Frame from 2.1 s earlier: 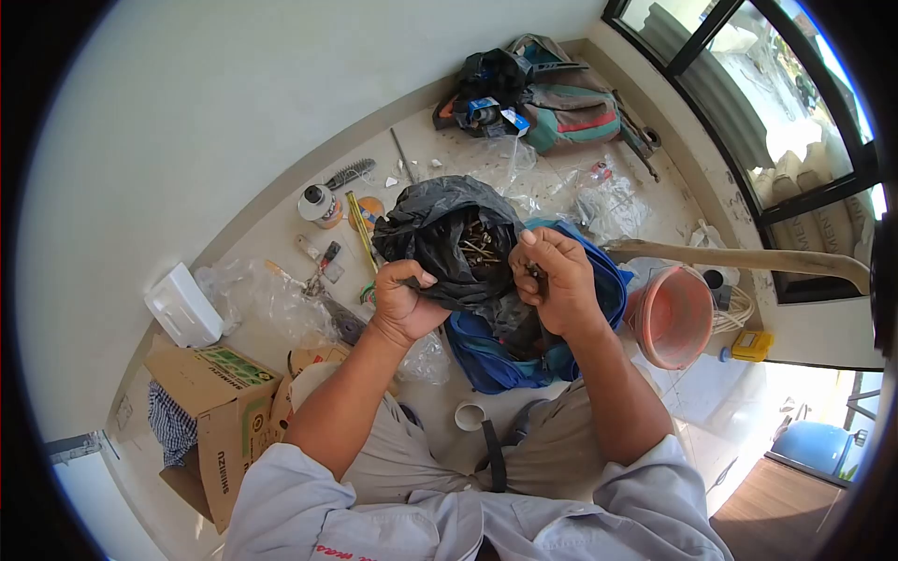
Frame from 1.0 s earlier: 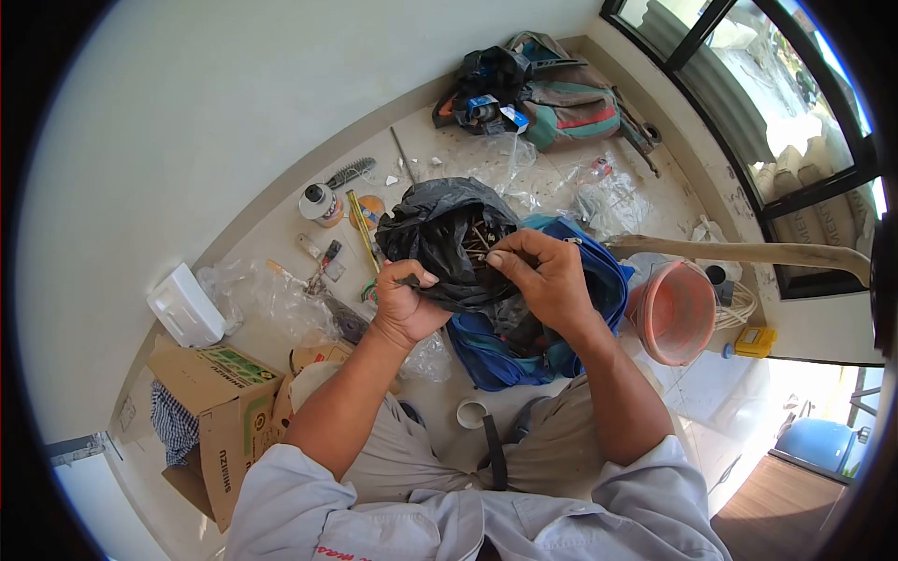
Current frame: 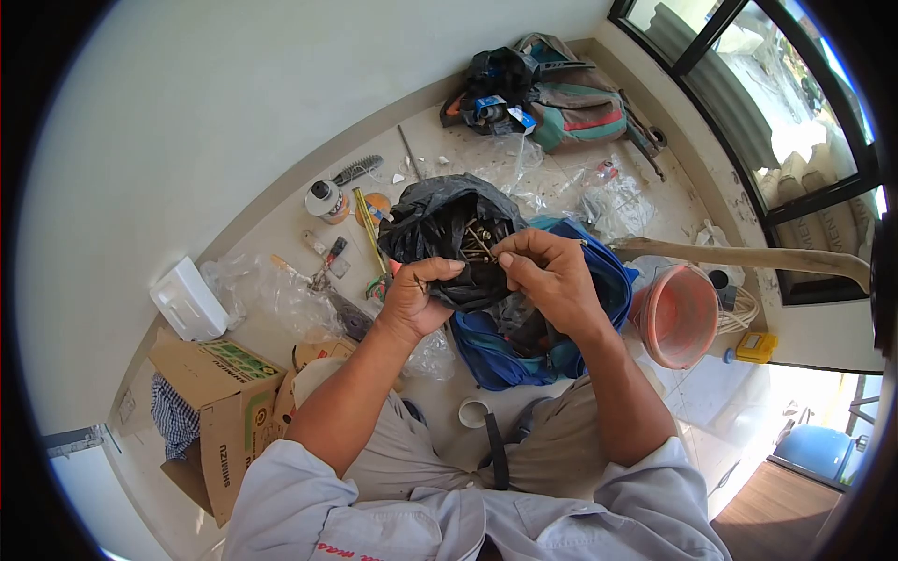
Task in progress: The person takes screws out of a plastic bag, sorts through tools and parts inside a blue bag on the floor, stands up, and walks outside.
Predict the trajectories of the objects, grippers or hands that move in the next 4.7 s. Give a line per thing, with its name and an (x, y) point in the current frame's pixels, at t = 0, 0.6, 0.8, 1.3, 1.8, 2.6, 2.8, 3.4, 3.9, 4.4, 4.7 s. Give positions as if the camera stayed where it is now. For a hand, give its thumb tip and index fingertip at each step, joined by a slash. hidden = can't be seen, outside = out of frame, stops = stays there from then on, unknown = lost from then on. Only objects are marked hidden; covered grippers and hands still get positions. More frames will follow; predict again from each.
handful of screws: hidden hidden (547, 269) (543, 267) (539, 265) (435, 436) (412, 514) hidden hidden hidden hidden
left hand: (454, 265)/(470, 247) (431, 271)/(466, 240) (423, 272)/(460, 238) (430, 269)/(446, 249) (416, 261)/(443, 237) (414, 241)/(440, 216) (410, 243)/(431, 220) (414, 242)/(440, 220) (416, 247)/(451, 220) (411, 252)/(449, 225) (400, 254)/(431, 228)
right hand: (504, 258)/(501, 250) (504, 259)/(507, 253) (542, 239)/(541, 249) (484, 273)/(483, 257) (553, 227)/(529, 251) (425, 457)/(431, 460) (419, 527)/(411, 527) (393, 547)/(396, 541) outside/(394, 556) outside/(388, 555) outside/(382, 559)

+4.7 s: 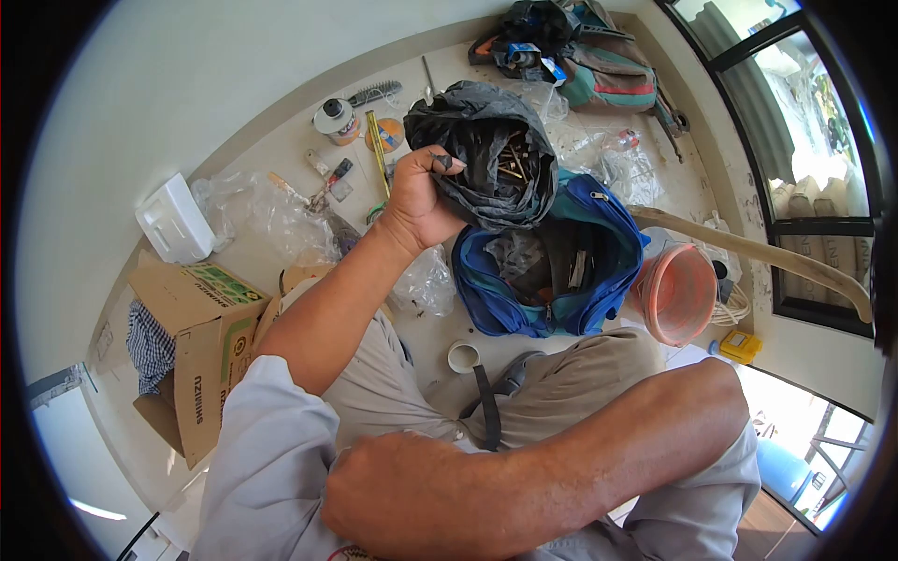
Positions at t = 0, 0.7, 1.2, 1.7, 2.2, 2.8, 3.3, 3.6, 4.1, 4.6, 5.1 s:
black plastic bag of screws: (484, 154) (451, 136) (439, 168) (416, 159) (420, 164) (431, 169) (425, 136) (434, 137) (452, 141) (463, 143) (468, 149)
left hand: (431, 165)/(471, 143) (409, 134)/(426, 110) (390, 147)/(446, 106) (369, 144)/(414, 112) (373, 148)/(379, 141) (386, 141)/(426, 120) (390, 141)/(426, 106) (408, 133)/(418, 132) (415, 147)/(451, 123) (425, 144)/(462, 122) (433, 148)/(469, 130)
right hand: (394, 532)/(391, 519) (420, 349)/(414, 342) (423, 331)/(420, 325) (409, 307)/(418, 311) (427, 292)/(435, 291) (441, 287)/(443, 289) (385, 426)/(385, 429) (409, 477)/(400, 474) (387, 501)/(374, 501) (425, 501)/(396, 506) (418, 506)/(417, 495)

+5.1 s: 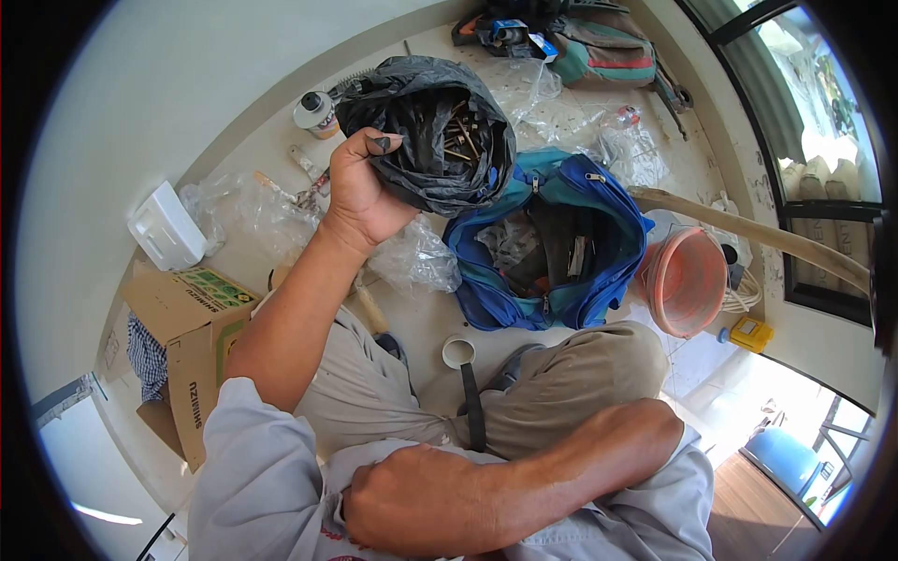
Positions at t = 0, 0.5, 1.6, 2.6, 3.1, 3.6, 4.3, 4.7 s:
black plastic bag of screws: (429, 133) (431, 135) (428, 135) (441, 147) (485, 196) (465, 171) (453, 163) (448, 162)
left hand: (389, 136)/(430, 112) (392, 135)/(432, 112) (388, 136)/(429, 112) (398, 150)/(438, 130) (448, 170)/(490, 167) (431, 146)/(475, 139) (416, 142)/(462, 132) (409, 140)/(456, 132)
right hand: (383, 525)/(385, 513) (375, 524)/(366, 513) (333, 533)/(314, 510) (344, 485)/(317, 449) (503, 131)/(502, 144) (505, 145)/(515, 131) (488, 172)/(500, 156) (485, 172)/(498, 153)

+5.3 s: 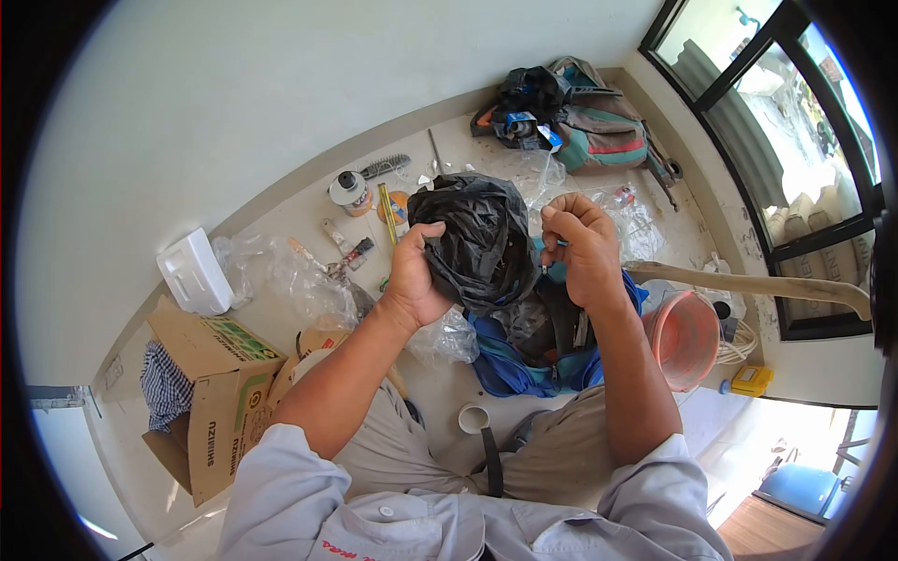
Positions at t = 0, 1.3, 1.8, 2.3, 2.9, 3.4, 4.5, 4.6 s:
black plastic bag of screws: (473, 240) (484, 236) (479, 232) (479, 232) (441, 200) (428, 194) (443, 213) (450, 218)
small metal fastener: (544, 266) hidden hidden hidden (410, 486) hidden hidden hidden
left hand: (441, 222)/(477, 211) (468, 251)/(491, 236) (446, 243)/(480, 227) (447, 254)/(482, 221) (419, 213)/(439, 185) (406, 210)/(426, 183) (418, 240)/(447, 207) (425, 251)/(454, 216)
right hand: (541, 212)/(543, 217) (532, 217)/(528, 233) (528, 216)/(521, 229) (536, 208)/(520, 234) (433, 476)/(420, 472) (413, 541)/(411, 525) (476, 285)/(526, 225) (503, 237)/(540, 204)

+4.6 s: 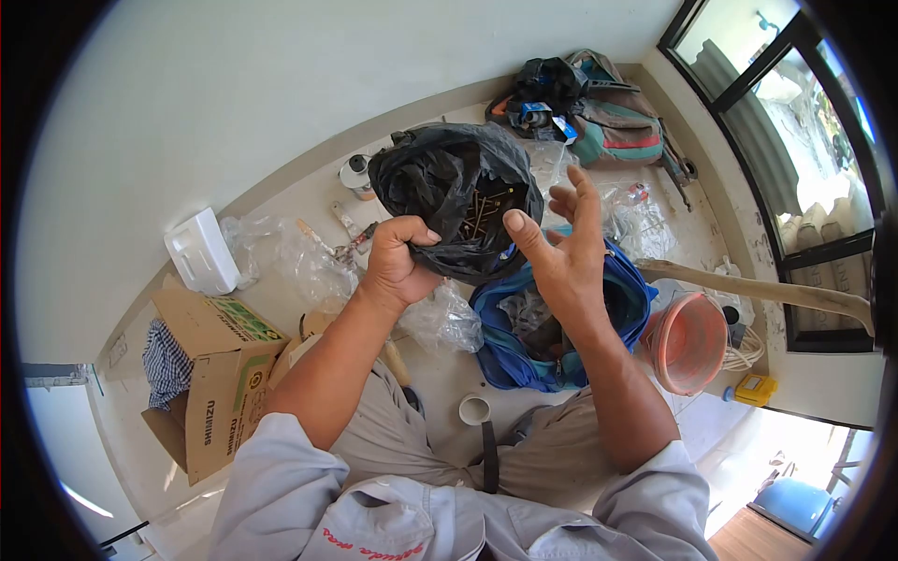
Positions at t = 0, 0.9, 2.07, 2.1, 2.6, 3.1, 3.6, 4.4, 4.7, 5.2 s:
black plastic bag of screws: (457, 201) (465, 227) (555, 231) (552, 231) (587, 215) (614, 219) (625, 245) (552, 332) stops
left hand: (430, 233)/(461, 199) (496, 263)/(511, 250) outside outside (513, 396)/(517, 371) (510, 377)/(530, 345) (498, 399)/(498, 388) (540, 307)/(549, 308) (563, 335)/(588, 322) (578, 291)/(584, 268)
right hand: (510, 222)/(550, 190) (496, 291)/(484, 202) (592, 239)/(587, 217) (591, 239)/(585, 217) (612, 213)/(611, 194) (624, 210)/(617, 188) (622, 236)/(610, 219) (589, 329)/(580, 310) (606, 359)/(603, 361) (589, 315)/(591, 311)

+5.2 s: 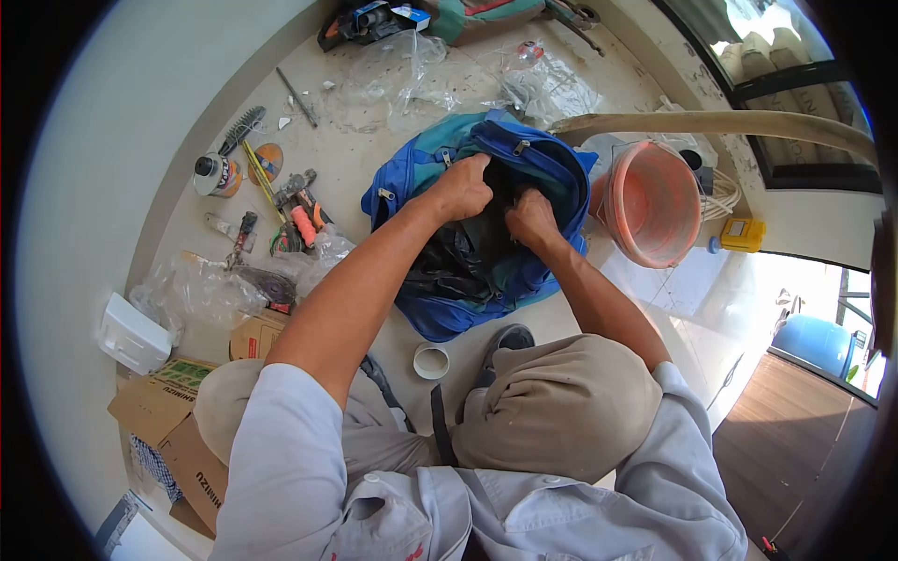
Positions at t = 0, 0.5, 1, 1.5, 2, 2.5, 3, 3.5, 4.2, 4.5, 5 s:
small flat white box: (515, 221) (515, 221) (515, 221) (515, 221) (507, 237) (501, 226) hidden hidden hidden hidden hidden
left hand: (484, 187)/(484, 156) (487, 185)/(487, 168) (406, 207)/(412, 172) (369, 284)/(379, 224) (402, 298)/(411, 247) (400, 291)/(404, 237) (456, 276)/(473, 242) (482, 213)/(495, 162) (482, 212)/(484, 179) (477, 191)/(479, 195) (474, 200)/(481, 205)
right hand: (514, 209)/(516, 202) (496, 233)/(487, 205) (501, 225)/(496, 201) (531, 209)/(520, 199) (513, 241)/(504, 223) (496, 222)/(489, 218) (540, 232)/(532, 224) (515, 203)/(509, 193) (511, 171)/(511, 154) (509, 183)/(505, 177) (514, 185)/(513, 170)

